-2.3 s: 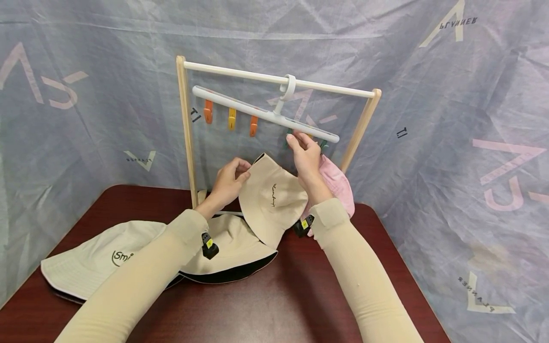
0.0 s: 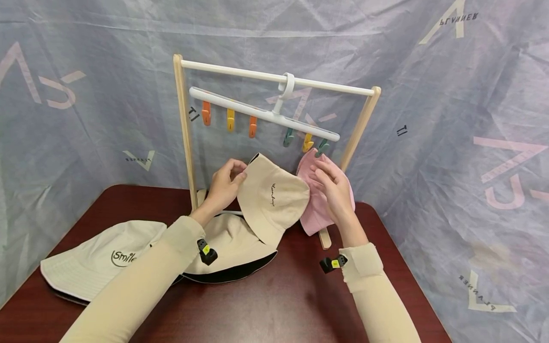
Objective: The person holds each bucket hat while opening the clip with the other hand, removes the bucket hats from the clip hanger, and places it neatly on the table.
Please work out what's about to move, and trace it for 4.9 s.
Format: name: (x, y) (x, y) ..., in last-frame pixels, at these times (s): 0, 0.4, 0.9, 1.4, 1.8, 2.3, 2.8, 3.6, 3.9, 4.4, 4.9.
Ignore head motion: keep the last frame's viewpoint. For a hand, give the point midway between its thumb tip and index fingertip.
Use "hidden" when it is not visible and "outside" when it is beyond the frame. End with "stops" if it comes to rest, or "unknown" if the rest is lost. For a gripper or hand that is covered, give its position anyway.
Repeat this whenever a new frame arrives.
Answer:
beige bucket hat with script embroidery: (272, 197) (272, 198) (272, 199) (272, 200) (271, 200) (271, 200) (274, 201) (281, 208) (283, 213) (286, 220) (290, 228)
left hand: (247, 170) (245, 172) (241, 173) (240, 174) (240, 175) (239, 175) (241, 178) (243, 191) (244, 199) (247, 213) (250, 226)
right hand: (318, 165) (322, 180) (316, 198) (309, 209) (303, 216) (299, 219) (305, 217) (318, 214) (321, 215) (324, 215) (325, 218)

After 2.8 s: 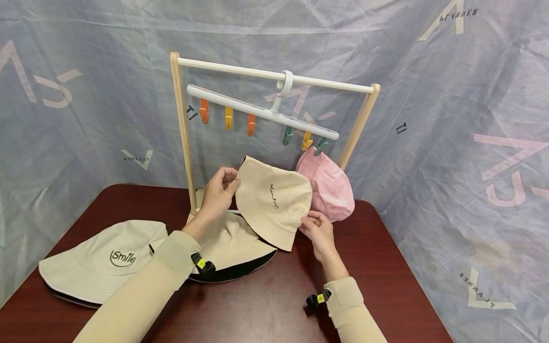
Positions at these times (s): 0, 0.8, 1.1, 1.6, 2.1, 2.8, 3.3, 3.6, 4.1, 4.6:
beige bucket hat with script embroidery: (273, 200) (280, 207) (282, 212) (286, 219) (289, 227) (295, 234) (299, 239) (299, 242) stops
left hand: (239, 177) (242, 191) (243, 199) (246, 212) (249, 225) (254, 238) (258, 247) (259, 250) (259, 248) (258, 254)
right hand: (305, 216) (317, 213) (321, 213) (324, 214) (324, 217) (325, 217) stops

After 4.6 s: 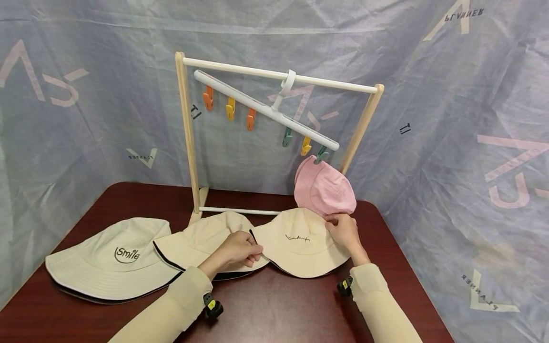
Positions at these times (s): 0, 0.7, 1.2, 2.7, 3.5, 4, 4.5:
left hand: (260, 253) (256, 255) (254, 243) (278, 181) (291, 169) (299, 165) (301, 163)
right hand: (327, 221) (330, 222) (335, 216) (351, 178) (348, 170) (346, 168) (343, 168)

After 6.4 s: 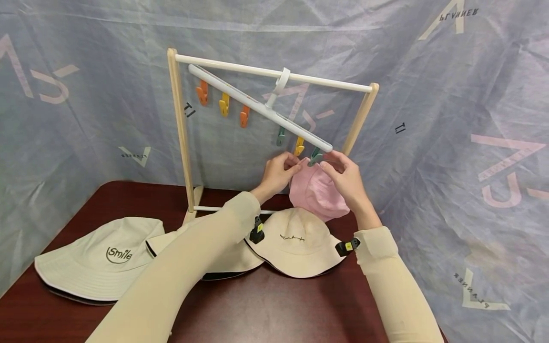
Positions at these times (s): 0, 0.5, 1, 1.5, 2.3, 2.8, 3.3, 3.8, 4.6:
right hand: (324, 156) (319, 154) (320, 152) (320, 152) (321, 151) (320, 151) (320, 151) (323, 148) (325, 141)

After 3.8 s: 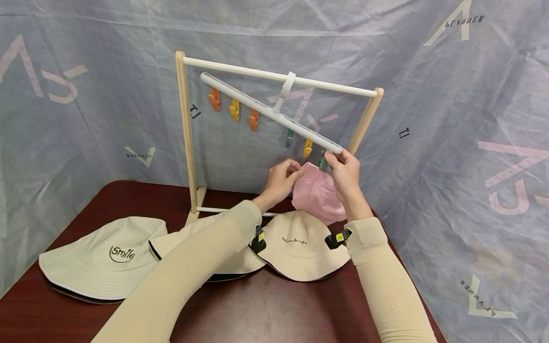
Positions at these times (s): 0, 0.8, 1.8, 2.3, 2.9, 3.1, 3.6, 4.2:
right hand: (327, 151) (329, 144) (333, 140) (332, 141) (336, 144) (340, 146) (353, 157) (366, 182)

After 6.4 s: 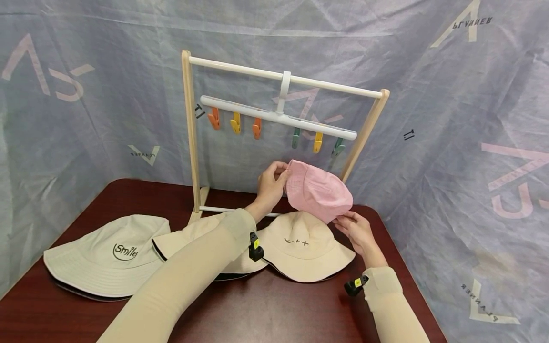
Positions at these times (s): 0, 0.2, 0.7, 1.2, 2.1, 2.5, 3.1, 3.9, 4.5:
pink bucket hat: (318, 191) (317, 191) (316, 189) (316, 189) (329, 203) (339, 211) (351, 222) (363, 238) (363, 243)
left hand: (291, 168) (290, 168) (287, 166) (283, 166) (288, 183) (295, 198) (305, 220) (324, 246) (328, 250)
right hand: (340, 215) (340, 214) (342, 210) (347, 207) (367, 209) (377, 211) (387, 214) (390, 223) (387, 229)

